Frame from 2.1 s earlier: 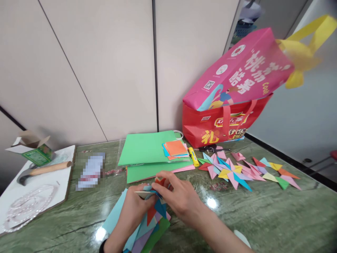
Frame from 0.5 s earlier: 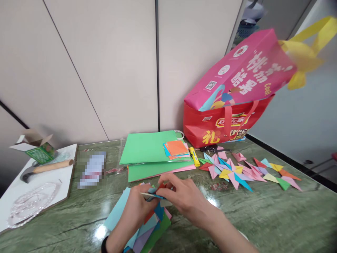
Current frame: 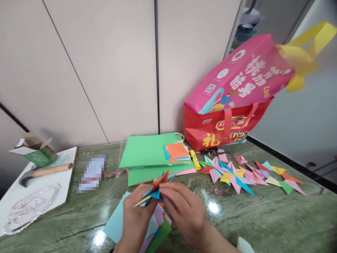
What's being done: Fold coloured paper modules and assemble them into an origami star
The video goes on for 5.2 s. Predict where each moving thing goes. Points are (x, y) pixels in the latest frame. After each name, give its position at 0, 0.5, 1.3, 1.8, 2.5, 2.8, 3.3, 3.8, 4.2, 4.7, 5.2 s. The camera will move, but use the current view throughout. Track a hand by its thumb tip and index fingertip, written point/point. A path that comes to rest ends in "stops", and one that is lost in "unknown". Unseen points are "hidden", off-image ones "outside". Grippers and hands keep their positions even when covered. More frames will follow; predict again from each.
orange, blue and cream origami star: (156, 190) (153, 191) (152, 190) (152, 187) (154, 189) (154, 189) (155, 190) (157, 195) (157, 198) (158, 203) (158, 204)
left hand: (159, 195)/(162, 192) (154, 194)/(159, 189) (151, 194)/(156, 186) (156, 193)/(156, 184) (156, 196)/(159, 190) (155, 195)/(158, 188) (158, 193)/(161, 190) (157, 197)/(162, 201) (154, 198)/(158, 207) (154, 202)/(157, 211) (155, 204)/(157, 212)
right hand: (168, 198)/(158, 191) (165, 212)/(150, 206) (164, 201)/(154, 201) (165, 197)/(155, 194) (163, 198)/(155, 197) (164, 199)/(154, 197) (163, 196)/(155, 193) (165, 193)/(158, 191) (165, 192)/(163, 195) (165, 196)/(167, 199) (164, 202)/(167, 202)

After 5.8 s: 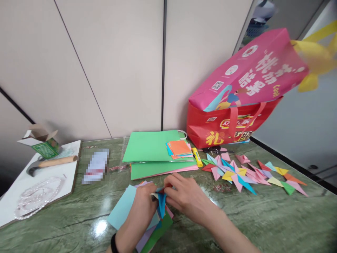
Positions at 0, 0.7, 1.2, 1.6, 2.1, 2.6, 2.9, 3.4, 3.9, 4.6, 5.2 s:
orange, blue and cream origami star: (160, 197) (160, 196) (161, 200) (162, 202) (162, 202) (165, 202) (165, 202) (170, 207) (163, 188) (163, 187) (168, 185)
left hand: (156, 198)/(158, 204) (160, 194)/(161, 199) (167, 197)/(164, 201) (168, 200)/(160, 204) (169, 201)/(160, 207) (165, 203)/(157, 204) (166, 201)/(160, 202) (174, 212)/(170, 207) (167, 191)/(164, 185) (167, 188)/(165, 186) (161, 185)/(160, 176)
right hand: (166, 197)/(169, 197) (164, 191)/(165, 190) (164, 196)/(167, 191) (163, 197)/(165, 192) (164, 197)/(166, 195) (170, 195)/(165, 192) (168, 193)/(157, 185) (171, 194)/(162, 182) (170, 179)/(171, 161) (163, 195)/(161, 178) (168, 187)/(165, 174)

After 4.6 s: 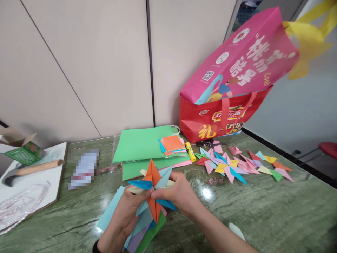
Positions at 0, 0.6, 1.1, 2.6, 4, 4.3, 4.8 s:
orange, blue and cream origami star: (153, 188) (159, 186) (160, 185) (161, 186) (160, 189) stops
left hand: (157, 189)/(155, 187) (150, 187)/(149, 178) (144, 191)/(156, 183) (145, 195)/(159, 186) (151, 197)/(160, 188) (155, 196)/(161, 187) (150, 184)/(152, 186)
right hand: (152, 198)/(151, 179) (158, 188)/(156, 174) (159, 189)/(156, 173) (162, 191)/(157, 175) (161, 195)/(158, 178) (161, 195)/(157, 178) (157, 198)/(153, 181)

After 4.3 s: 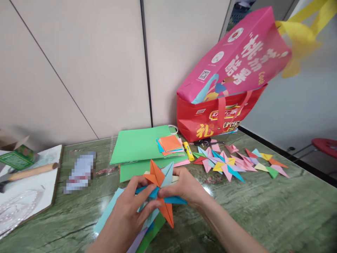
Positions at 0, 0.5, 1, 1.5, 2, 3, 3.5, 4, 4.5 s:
orange, blue and cream origami star: (158, 190) (157, 192) (155, 194) (156, 187) (149, 186) (152, 189) (155, 195) (154, 195) (158, 196)
left hand: (153, 198)/(159, 188) (148, 186)/(150, 187) (145, 184)/(135, 177) (151, 190)/(149, 177) (149, 186)/(146, 178) (150, 191)/(149, 180) (153, 191)/(152, 182) (152, 191)/(153, 185) (142, 192)/(154, 185)
right hand: (159, 197)/(154, 180) (155, 200)/(151, 182) (153, 203)/(150, 185) (156, 194)/(154, 177) (156, 189)/(150, 176) (161, 186)/(157, 172) (155, 196)/(153, 183) (154, 194)/(153, 188) (158, 197)/(166, 194)

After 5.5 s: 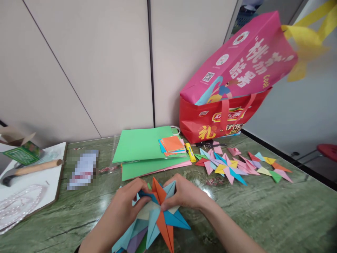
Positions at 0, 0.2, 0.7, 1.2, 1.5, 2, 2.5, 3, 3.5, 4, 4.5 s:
orange, blue and cream origami star: (160, 207) (160, 204) (160, 193) (161, 200) (159, 204) (158, 202) (160, 202) (158, 191) (157, 207) (156, 207) (156, 204)
left hand: (147, 195)/(149, 196) (147, 190)/(146, 183) (148, 186)/(143, 194) (147, 189)/(152, 186) (149, 193)/(149, 190) (149, 188)/(152, 190) (149, 193)/(154, 191) (148, 191)/(153, 190) (155, 195)/(156, 205) (151, 192)/(150, 200) (149, 187)/(146, 194)
right hand: (161, 212)/(175, 201) (160, 206)/(174, 199) (159, 194)/(164, 193) (162, 201)/(172, 198) (160, 206)/(171, 201) (159, 205)/(170, 200) (160, 205)/(171, 199) (159, 190)/(160, 194) (156, 212)/(167, 203) (155, 212)/(168, 206) (155, 206)/(171, 201)

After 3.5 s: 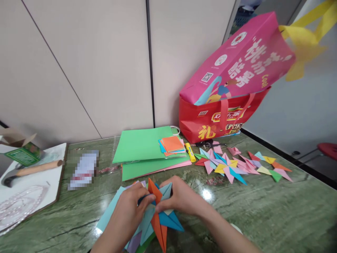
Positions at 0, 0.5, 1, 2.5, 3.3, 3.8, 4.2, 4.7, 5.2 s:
orange, blue and cream origami star: (157, 207) (156, 207) (156, 204) (149, 188) (148, 191) (153, 194) (150, 198) (150, 197) (150, 192)
left hand: (155, 195)/(156, 204) (151, 191)/(150, 199) (149, 186)/(146, 194) (150, 183)/(153, 184) (151, 185)/(154, 186) (156, 188)/(158, 182) (152, 190)/(158, 186) (154, 191)/(158, 186) (153, 187)/(153, 189)
right hand: (155, 211)/(166, 203) (155, 212)/(168, 205) (155, 205)/(171, 200) (156, 190)/(161, 184) (157, 189)/(155, 175) (156, 189)/(153, 163) (163, 206)/(152, 177) (163, 202)/(154, 178) (162, 192)/(156, 174)

